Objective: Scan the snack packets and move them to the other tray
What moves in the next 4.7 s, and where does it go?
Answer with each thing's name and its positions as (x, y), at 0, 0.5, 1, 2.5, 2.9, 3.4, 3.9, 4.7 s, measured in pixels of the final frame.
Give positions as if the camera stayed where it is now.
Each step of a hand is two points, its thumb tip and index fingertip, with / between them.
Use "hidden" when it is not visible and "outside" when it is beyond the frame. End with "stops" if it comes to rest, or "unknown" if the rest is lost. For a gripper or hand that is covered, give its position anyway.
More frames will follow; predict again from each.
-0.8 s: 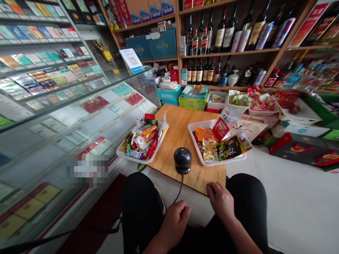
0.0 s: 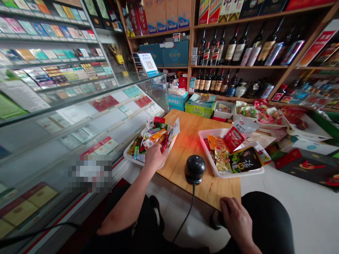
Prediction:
small red snack packet: (165, 143) (155, 148) (156, 145) (181, 138) (182, 136) (186, 135) (190, 135) (188, 137)
left hand: (167, 150)/(163, 150) (159, 145)/(158, 149) (155, 142)/(157, 143) (180, 147)/(181, 142) (180, 146)/(181, 146) (184, 145)/(185, 146) (186, 144)/(187, 144) (188, 142)/(188, 143)
right hand: (223, 203)/(223, 202) (217, 196)/(218, 196) (203, 179)/(206, 173) (191, 139)/(192, 142) (193, 139)/(193, 142) (198, 149)/(198, 150) (202, 148)/(201, 149) (205, 147)/(203, 148)

